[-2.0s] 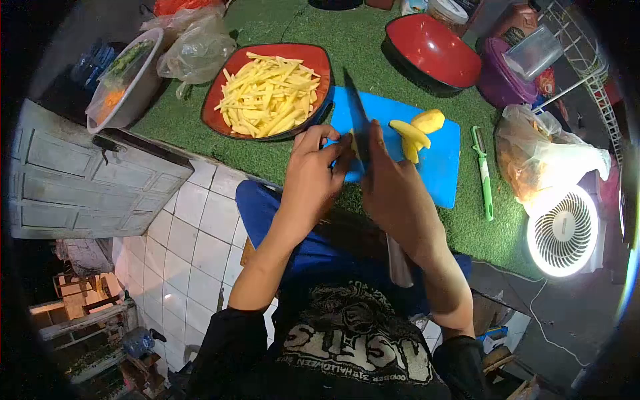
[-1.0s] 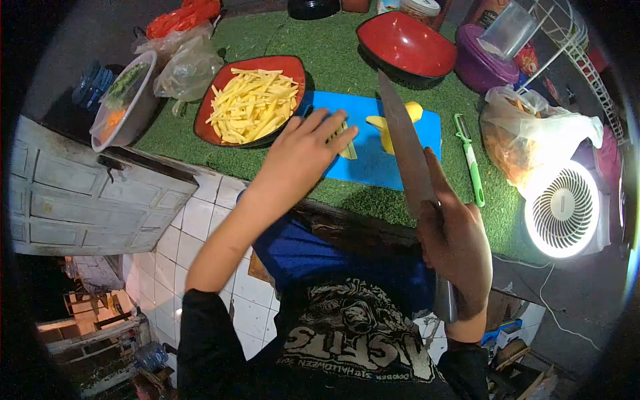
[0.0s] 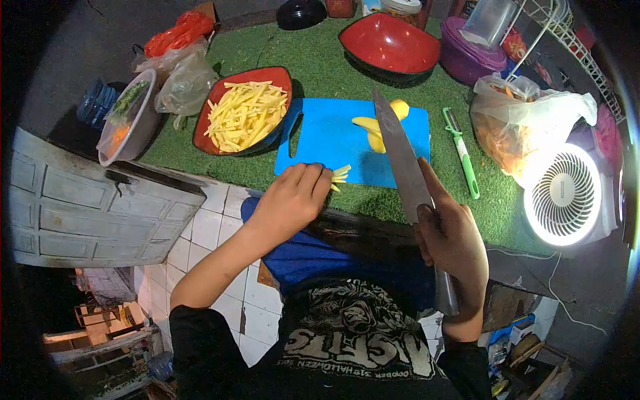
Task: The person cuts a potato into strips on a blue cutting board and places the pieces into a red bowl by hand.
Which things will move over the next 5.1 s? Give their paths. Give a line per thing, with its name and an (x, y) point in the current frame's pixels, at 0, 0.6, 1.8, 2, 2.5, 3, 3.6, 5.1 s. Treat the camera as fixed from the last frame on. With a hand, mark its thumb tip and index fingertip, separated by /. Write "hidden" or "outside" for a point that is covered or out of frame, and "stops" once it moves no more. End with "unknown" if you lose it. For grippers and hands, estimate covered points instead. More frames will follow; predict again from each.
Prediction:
large steel kitchen knife: (411, 186) (413, 185) (407, 182) (406, 186) (421, 183) (450, 191) (418, 177) (415, 143)
peeled potato slice: (338, 177) (301, 124) hidden hidden hidden hidden hidden hidden
peeled potato slice: (367, 124) (367, 124) (367, 124) (367, 124) (367, 124) (381, 126) hidden (345, 156)
left hand: (313, 194)/(326, 171) (298, 133)/(299, 136) (281, 164)/(290, 143) (321, 202)/(332, 189) (228, 117)/(224, 102) (362, 130)/(371, 122) (334, 168)/(329, 157) (184, 107)/(185, 105)
right hand: (422, 216)/(422, 162) (423, 215)/(423, 164) (419, 218)/(419, 167) (418, 217)/(418, 164) (434, 215)/(435, 164) (457, 224)/(466, 173) (429, 206)/(433, 156) (419, 169)/(436, 128)

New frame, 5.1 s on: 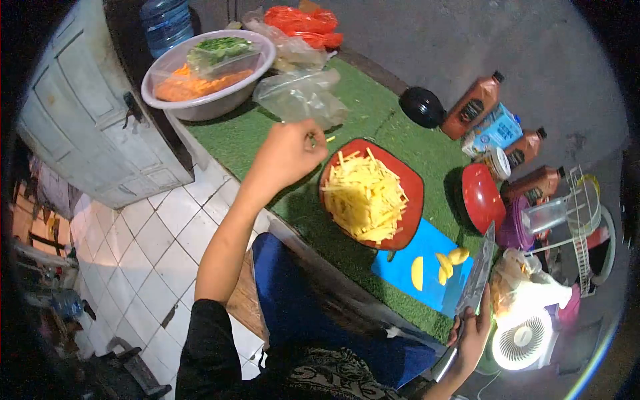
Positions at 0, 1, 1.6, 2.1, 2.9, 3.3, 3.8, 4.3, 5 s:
large steel kitchen knife: (472, 292) (435, 289) (432, 285) (440, 281) (433, 269) (430, 269) (434, 297) (421, 275) (456, 291)
left hand: (323, 145)/(320, 139) (414, 288)/(422, 270) (411, 286)/(419, 269) (409, 284)/(420, 268) (412, 283)/(418, 270) (413, 284)/(419, 273) (415, 281)/(419, 272) (414, 280)/(417, 273) (416, 279)/(427, 269)
right hand: (470, 311)/(486, 287) (424, 335)/(444, 294) (425, 335)/(439, 295) (431, 317)/(451, 280) (426, 299)/(443, 267) (423, 310)/(440, 274) (434, 322)/(443, 288) (420, 319)/(429, 282) (452, 306)/(482, 278)

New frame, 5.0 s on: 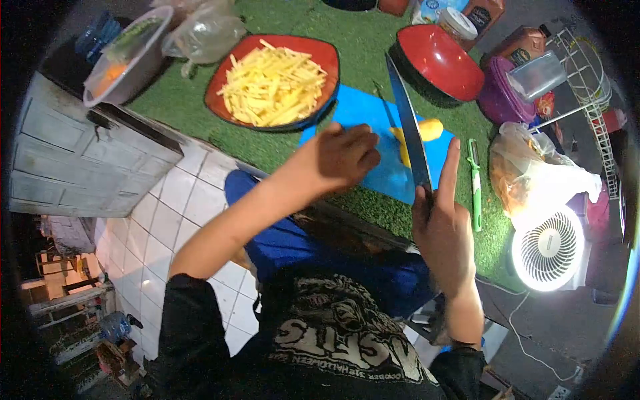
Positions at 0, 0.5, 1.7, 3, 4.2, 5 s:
large steel kitchen knife: (420, 170) (414, 132) (326, 93) (419, 71) (456, 114) (465, 158)
peeled potato slice: hidden (354, 156) (308, 76) (247, 47) hidden hidden
left hand: (363, 163)/(373, 147) (341, 198)/(368, 175) (296, 107)/(302, 62) (248, 48)/(251, 38) (234, 97)/(242, 82) (372, 140)/(394, 122)
right hand: (423, 194)/(455, 144) (419, 159)/(451, 101) (359, 99)/(351, 27) (463, 92)/(473, 20) (469, 138)/(511, 79) (470, 184)/(485, 136)

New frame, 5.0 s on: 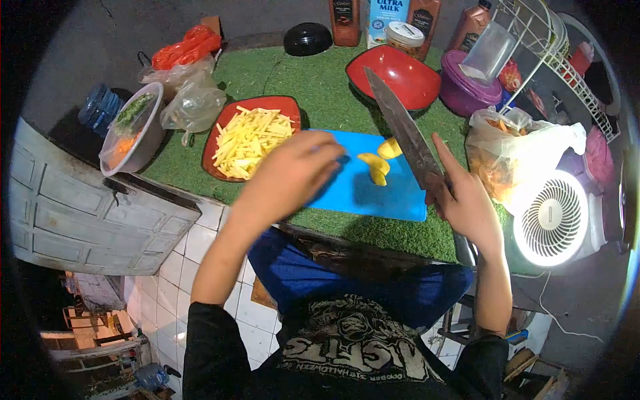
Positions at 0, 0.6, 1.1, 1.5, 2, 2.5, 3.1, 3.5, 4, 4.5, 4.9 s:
large steel kitchen knife: (422, 162) (432, 184) (371, 183) (364, 175) (361, 175) (361, 163) (352, 155) (356, 160) (351, 153) (345, 152) (351, 172)
peeled potato slice: (375, 162) (361, 166) (348, 170) (351, 169) (350, 168) (350, 168) (347, 165) (348, 169) (346, 171) (348, 155) (344, 169)
left hand: (330, 171)/(342, 152) (329, 168)/(335, 145) (344, 187)/(342, 162) (349, 180)/(343, 163) (348, 178)/(348, 156) (345, 179)/(346, 155) (340, 180)/(346, 155) (345, 176)/(344, 157) (339, 178)/(339, 160) stops
right hand: (433, 184)/(437, 135) (438, 209)/(452, 165) (386, 225)/(388, 173) (375, 223)/(379, 173) (363, 234)/(375, 185) (366, 210)/(376, 164) (354, 205)/(365, 163) (366, 211)/(370, 163) (361, 185)/(366, 143) (356, 196)/(359, 153) (359, 196)/(359, 150)

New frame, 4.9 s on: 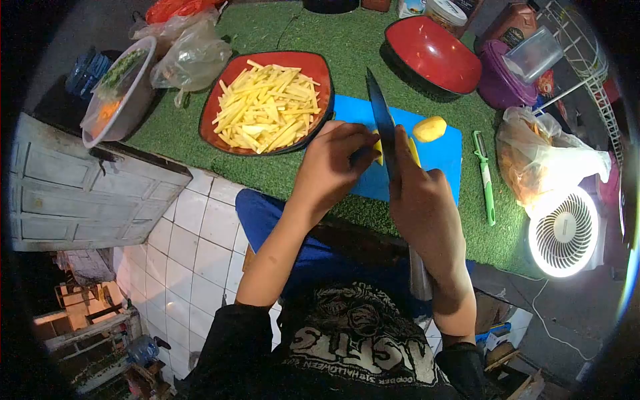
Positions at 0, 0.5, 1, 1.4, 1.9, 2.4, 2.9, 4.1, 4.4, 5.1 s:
large steel kitchen knife: (390, 155) (380, 127) (415, 177) (423, 181) (457, 160) (445, 172) (444, 176) (462, 184) (492, 177) (472, 192)
peeled potato slice: (378, 148) (394, 152) (413, 156) (432, 161) (424, 166) (375, 155) (384, 158) (437, 177) (437, 177) (459, 178)
left hand: (372, 158)/(373, 140) (373, 158)/(370, 144) (377, 167)/(425, 134) (390, 184)/(404, 167) (390, 157)/(391, 145) (349, 144)/(350, 128) (356, 148)/(354, 132) (419, 206)/(451, 186) (350, 169)/(358, 147) (373, 171)/(398, 146)
right hand: (396, 184)/(403, 130) (391, 155)/(394, 115) (420, 199)/(441, 144) (440, 193)/(442, 144) (477, 192)/(493, 133) (450, 191)/(479, 138) (448, 194)/(478, 143) (464, 208)/(516, 153) (486, 204)/(539, 156) (466, 218)/(519, 165)

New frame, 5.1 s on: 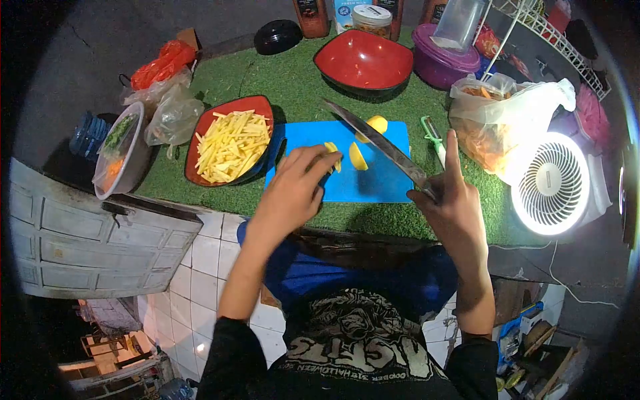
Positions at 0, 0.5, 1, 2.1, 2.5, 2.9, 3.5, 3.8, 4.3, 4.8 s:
large steel kitchen knife: (412, 172) (421, 174) (417, 177) (424, 184) (419, 181) (410, 170) (405, 169) (404, 171) (405, 169) (413, 173)
peeled potato slice: (333, 156) (330, 170) (329, 178) (331, 201) (315, 189) (214, 131) (201, 121) (198, 105) hidden hidden
left hand: (316, 177)/(330, 151) (304, 187)/(325, 165) (315, 221)/(320, 176) (317, 204)/(313, 194) (309, 196)/(306, 185) (226, 109)/(228, 102) (211, 123)/(211, 108) (208, 111)/(213, 102) (212, 129)/(221, 120) (256, 100)/(254, 91)
right hand: (415, 198)/(455, 131) (424, 202)/(464, 140) (426, 204)/(459, 144) (429, 209)/(464, 148) (428, 210)/(462, 151) (424, 206)/(460, 144) (419, 204)/(454, 140) (418, 205)/(454, 143) (421, 207)/(455, 146) (421, 198)/(447, 154)

